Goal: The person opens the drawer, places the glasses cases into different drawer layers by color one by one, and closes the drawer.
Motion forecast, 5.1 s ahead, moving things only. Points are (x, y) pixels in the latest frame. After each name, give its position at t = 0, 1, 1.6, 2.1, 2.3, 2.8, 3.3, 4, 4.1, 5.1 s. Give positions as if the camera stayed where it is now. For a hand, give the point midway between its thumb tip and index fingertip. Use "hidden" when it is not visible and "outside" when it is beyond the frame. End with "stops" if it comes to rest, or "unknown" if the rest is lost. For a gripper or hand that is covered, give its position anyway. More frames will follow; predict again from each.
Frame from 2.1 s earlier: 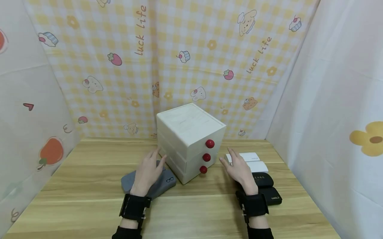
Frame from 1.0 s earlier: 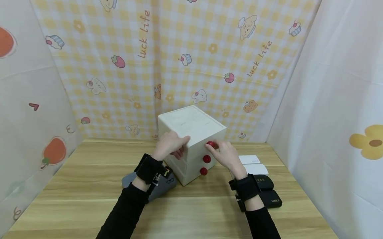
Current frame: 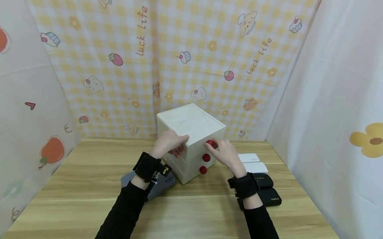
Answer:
cream drawer with red knob: (207, 141) (217, 153) (220, 159) (218, 163) stops
black rectangular glasses case: (263, 198) (263, 198) (263, 198) (263, 198) (263, 198) (263, 198) (253, 201) (253, 200) (253, 198) (244, 156)
right hand: (205, 146) (224, 163) (232, 172) (233, 175) (240, 185) (252, 200) (251, 203) (250, 202) (251, 200) (245, 156)

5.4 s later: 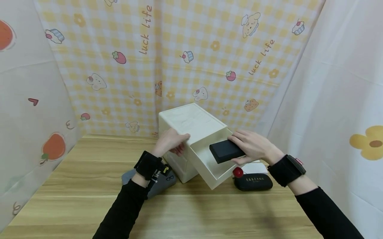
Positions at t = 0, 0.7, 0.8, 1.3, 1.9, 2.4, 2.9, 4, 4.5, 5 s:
black rectangular glasses case: (230, 149) (212, 146) (212, 146) (211, 146) stops
right hand: (228, 150) (205, 150) (206, 150) (204, 149) (206, 147) (220, 142) (248, 145) (245, 176) (245, 182) (243, 184)

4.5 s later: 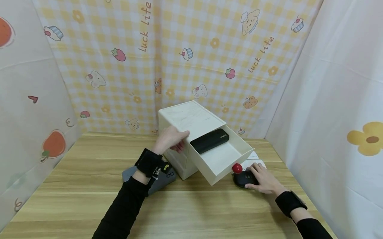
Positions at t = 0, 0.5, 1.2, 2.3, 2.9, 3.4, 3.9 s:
black oval glasses case with gold lettering: (251, 179) (250, 181) (251, 177) (259, 132) (231, 142) (222, 148) (217, 150)
right hand: (244, 179) (242, 180) (244, 176) (253, 131) (223, 143) (214, 150) (210, 153)

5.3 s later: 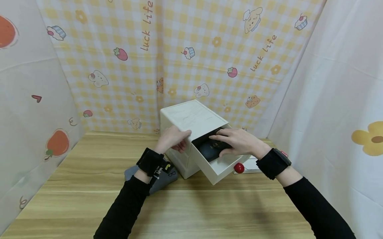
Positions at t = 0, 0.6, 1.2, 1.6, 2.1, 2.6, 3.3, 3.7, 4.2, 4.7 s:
cream drawer with red knob: (223, 161) (223, 161) (224, 159) (223, 157) (219, 149) (216, 144) (209, 138) stops
right hand: (213, 148) (233, 150) (239, 169) (236, 168) (227, 158) (220, 152) (212, 144) (211, 144) (206, 153) (205, 155)

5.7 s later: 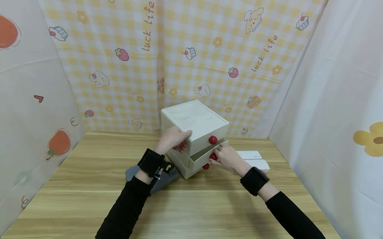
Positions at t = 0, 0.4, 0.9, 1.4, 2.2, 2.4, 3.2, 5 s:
cream drawer with red knob: (208, 155) (211, 158) (214, 162) (217, 166) stops
white rectangular glasses case: (255, 165) (255, 165) (255, 165) (255, 165) (255, 165) (251, 166) (252, 171) (261, 145)
right hand: (210, 157) (214, 161) (222, 168) (228, 176) (244, 171) (244, 170) (239, 170) (249, 147)

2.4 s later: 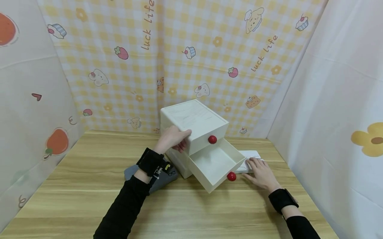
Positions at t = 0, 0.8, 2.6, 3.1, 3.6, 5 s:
white rectangular glasses case: (250, 166) (252, 171) (260, 144) (239, 149) (220, 156) (211, 149)
right hand: (243, 169) (238, 170) (249, 147) (226, 152) (208, 161) (199, 155)

